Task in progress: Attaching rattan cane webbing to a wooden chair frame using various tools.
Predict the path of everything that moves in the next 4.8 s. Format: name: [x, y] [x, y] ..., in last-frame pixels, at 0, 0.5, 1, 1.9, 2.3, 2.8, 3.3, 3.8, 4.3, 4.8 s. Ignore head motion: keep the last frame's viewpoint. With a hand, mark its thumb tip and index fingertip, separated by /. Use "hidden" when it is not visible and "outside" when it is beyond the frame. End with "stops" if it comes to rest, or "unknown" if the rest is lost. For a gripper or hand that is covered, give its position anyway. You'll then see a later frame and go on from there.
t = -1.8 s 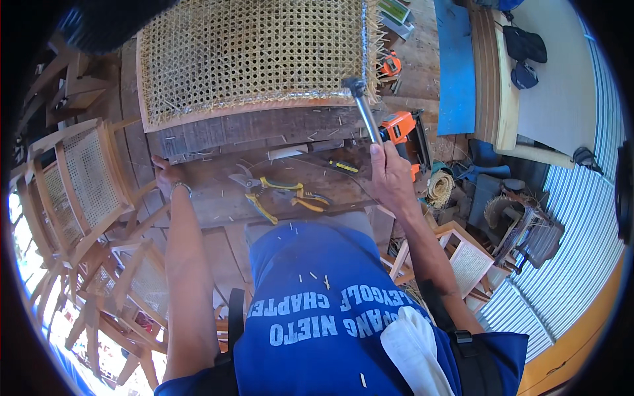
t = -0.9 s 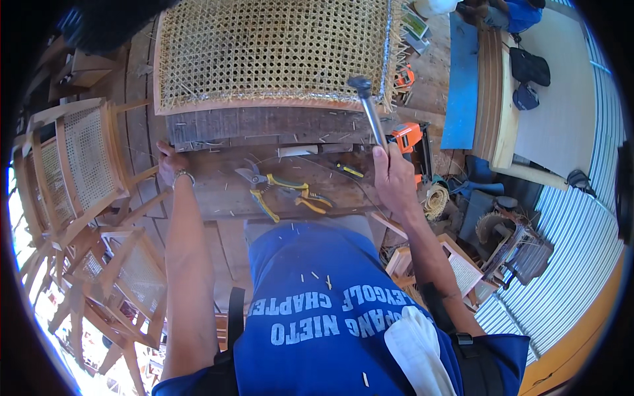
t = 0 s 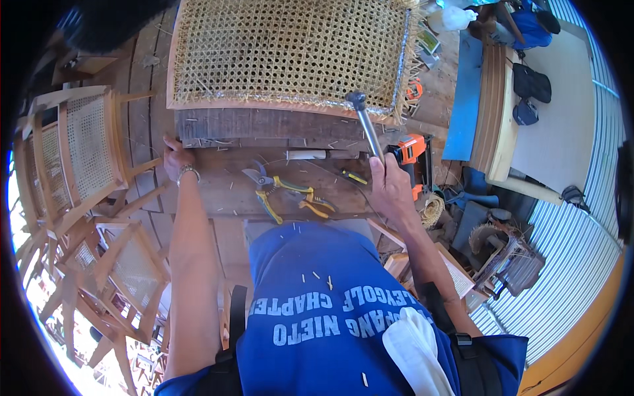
steel claw hammer with yellow grip: [372, 139] [359, 143] [367, 130] [366, 132] [345, 135] [335, 132] [337, 128] [339, 137] [316, 139] [325, 133]
right hand: [372, 161]/[380, 170] [365, 158]/[374, 165] [366, 152]/[375, 158] [365, 153]/[371, 162] [352, 152]/[362, 162] [344, 147]/[355, 156] [345, 147]/[357, 155] [338, 156]/[346, 164] [321, 157]/[331, 168] [313, 155]/[318, 166]

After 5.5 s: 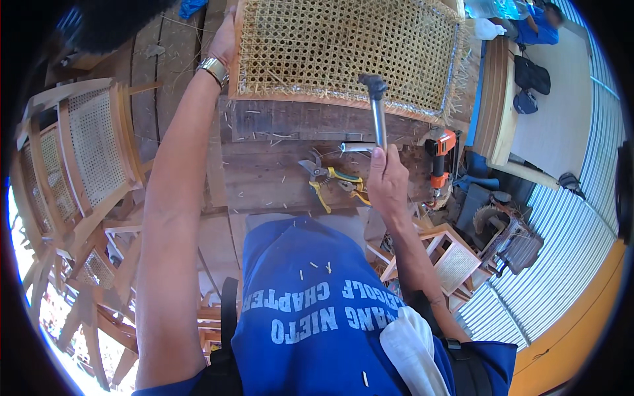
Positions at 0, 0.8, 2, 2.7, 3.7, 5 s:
steel claw hammer with yellow grip: [380, 131] [358, 136] [351, 133] [351, 127] [314, 179] [294, 177]
left hand: [230, 13]/[244, 9] [244, 18]/[244, 6] [241, 13]/[252, 12] [248, 14]/[255, 10] [253, 15]/[257, 12] [239, 14]/[265, 16]
right hand: [373, 149]/[374, 156] [358, 150]/[360, 155] [350, 152]/[355, 164] [340, 144]/[345, 156] [321, 191]/[332, 190] [428, 182]/[431, 176]

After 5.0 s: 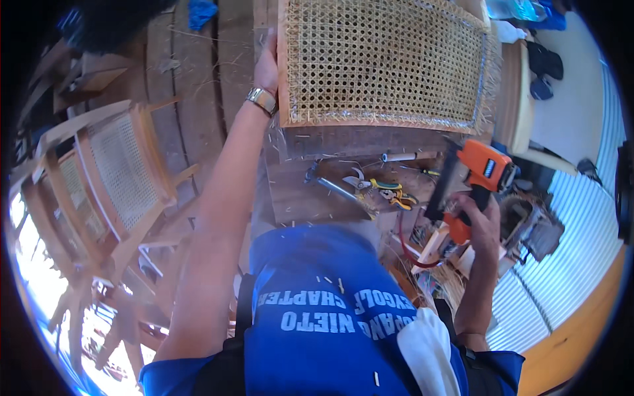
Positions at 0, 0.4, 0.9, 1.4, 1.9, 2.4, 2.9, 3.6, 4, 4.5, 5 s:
orange and black pneumatic staple gun: [474, 185] [375, 160] [388, 179] [399, 192] [386, 184] [351, 157] [346, 151] [356, 152] [352, 149] [378, 205] [339, 158]
left hand: [269, 30]/[296, 31] [288, 39]/[302, 41] [321, 120]/[320, 114] [312, 110]/[309, 106] [296, 131]/[300, 117] [300, 134]/[307, 124] [299, 136]/[307, 124] [300, 135]/[308, 127] [301, 136]/[309, 125] [267, 146]/[270, 134] [300, 137]/[284, 91]
right hand: [464, 195]/[466, 188] [359, 187]/[361, 185] [370, 200]/[371, 202] [382, 210]/[382, 211] [368, 201]/[368, 201] [338, 180]/[342, 181] [334, 173]/[339, 179] [346, 178]/[350, 180] [342, 173]/[346, 175] [365, 223]/[370, 216] [329, 183]/[333, 182]

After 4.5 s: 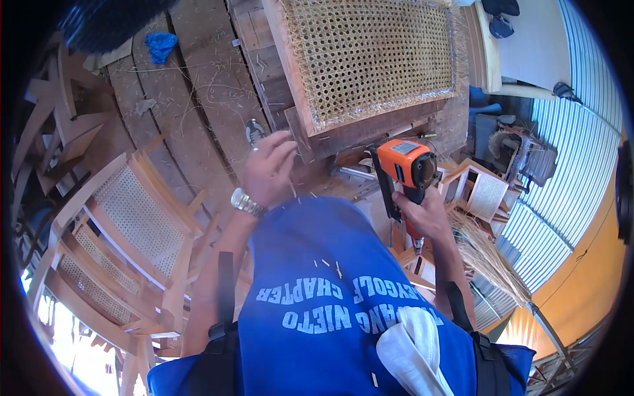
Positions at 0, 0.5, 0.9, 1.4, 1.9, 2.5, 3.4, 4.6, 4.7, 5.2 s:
steel claw hammer with yellow grip: [363, 175] [363, 175] [363, 175] [363, 175] [363, 175] [363, 175] [363, 175] [344, 145] stops
orange and black pneumatic staple gun: [405, 178] [371, 152] [356, 146] [384, 152] [380, 145] [417, 179] [462, 129] stops
left hand: [294, 156]/[296, 145] [317, 140]/[294, 104] [305, 139]/[303, 99] [293, 70]/[272, 57] [291, 52]/[285, 56] [282, 50]/[282, 54] [240, 49]/[243, 43] [278, 41]/[288, 59] [276, 41]/[287, 57] [275, 40]/[277, 48]
right hand: [397, 195]/[398, 188] [362, 173]/[363, 171] [357, 171]/[360, 165] [379, 178]/[378, 171] [375, 168]/[375, 170] [409, 190]/[411, 178] [409, 152]/[421, 135] [349, 155]/[353, 157] [343, 154]/[350, 156] [342, 156]/[351, 159]

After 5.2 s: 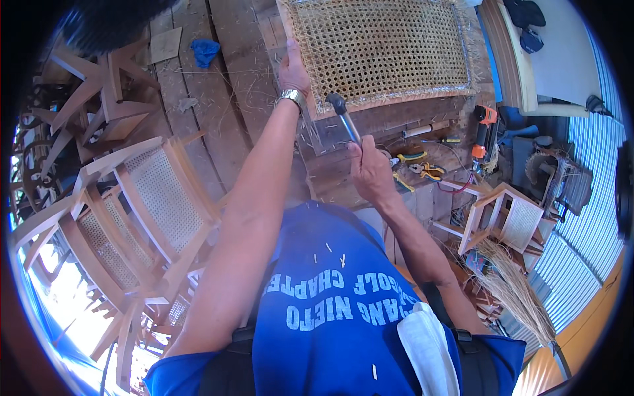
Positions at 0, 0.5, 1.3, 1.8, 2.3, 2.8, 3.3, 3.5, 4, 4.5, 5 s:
steel claw hammer with yellow grip: [354, 134] [376, 126] [365, 132] [373, 129] [380, 128] [401, 128] [388, 124] [376, 127] [386, 124] [378, 130] [374, 127]
right hand: [350, 146]/[359, 151] [377, 134]/[379, 144] [367, 138]/[373, 146] [374, 134]/[379, 143] [377, 134]/[381, 146] [396, 132]/[397, 143] [384, 134]/[388, 145] [379, 134]/[386, 146] [382, 134]/[389, 145] [379, 135]/[386, 146] [371, 136]/[379, 148]

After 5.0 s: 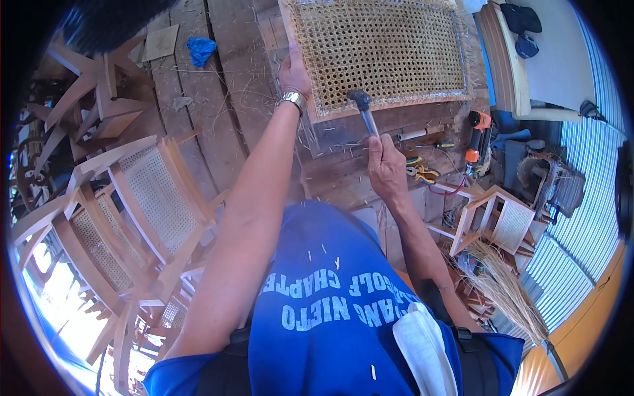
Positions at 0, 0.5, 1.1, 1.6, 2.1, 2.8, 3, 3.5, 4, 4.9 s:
steel claw hammer with yellow grip: [372, 130] [353, 137] [354, 187] [359, 180] [383, 173] [394, 125] [395, 126] [359, 181] [369, 179] [369, 179]
orange and black pneumatic staple gun: [478, 137] [478, 137] [478, 137] [478, 137] [478, 137] [478, 137] [478, 137] [478, 137] [477, 136] [430, 117]
left hand: [294, 37]/[298, 53] [293, 39]/[307, 58] [292, 42]/[294, 50] [338, 69]/[298, 44] [289, 52]/[280, 76] [291, 50]/[283, 75] [290, 52]/[280, 77] [276, 55]/[270, 83] [284, 53]/[278, 79] [307, 50]/[308, 69]
right hand: [370, 138]/[376, 150] [357, 142]/[366, 154] [351, 192]/[360, 190] [355, 184]/[361, 176] [385, 185]/[388, 180] [399, 133]/[403, 141] [398, 135]/[402, 142] [361, 186]/[366, 180] [467, 138]/[477, 136] [427, 133]/[427, 131]

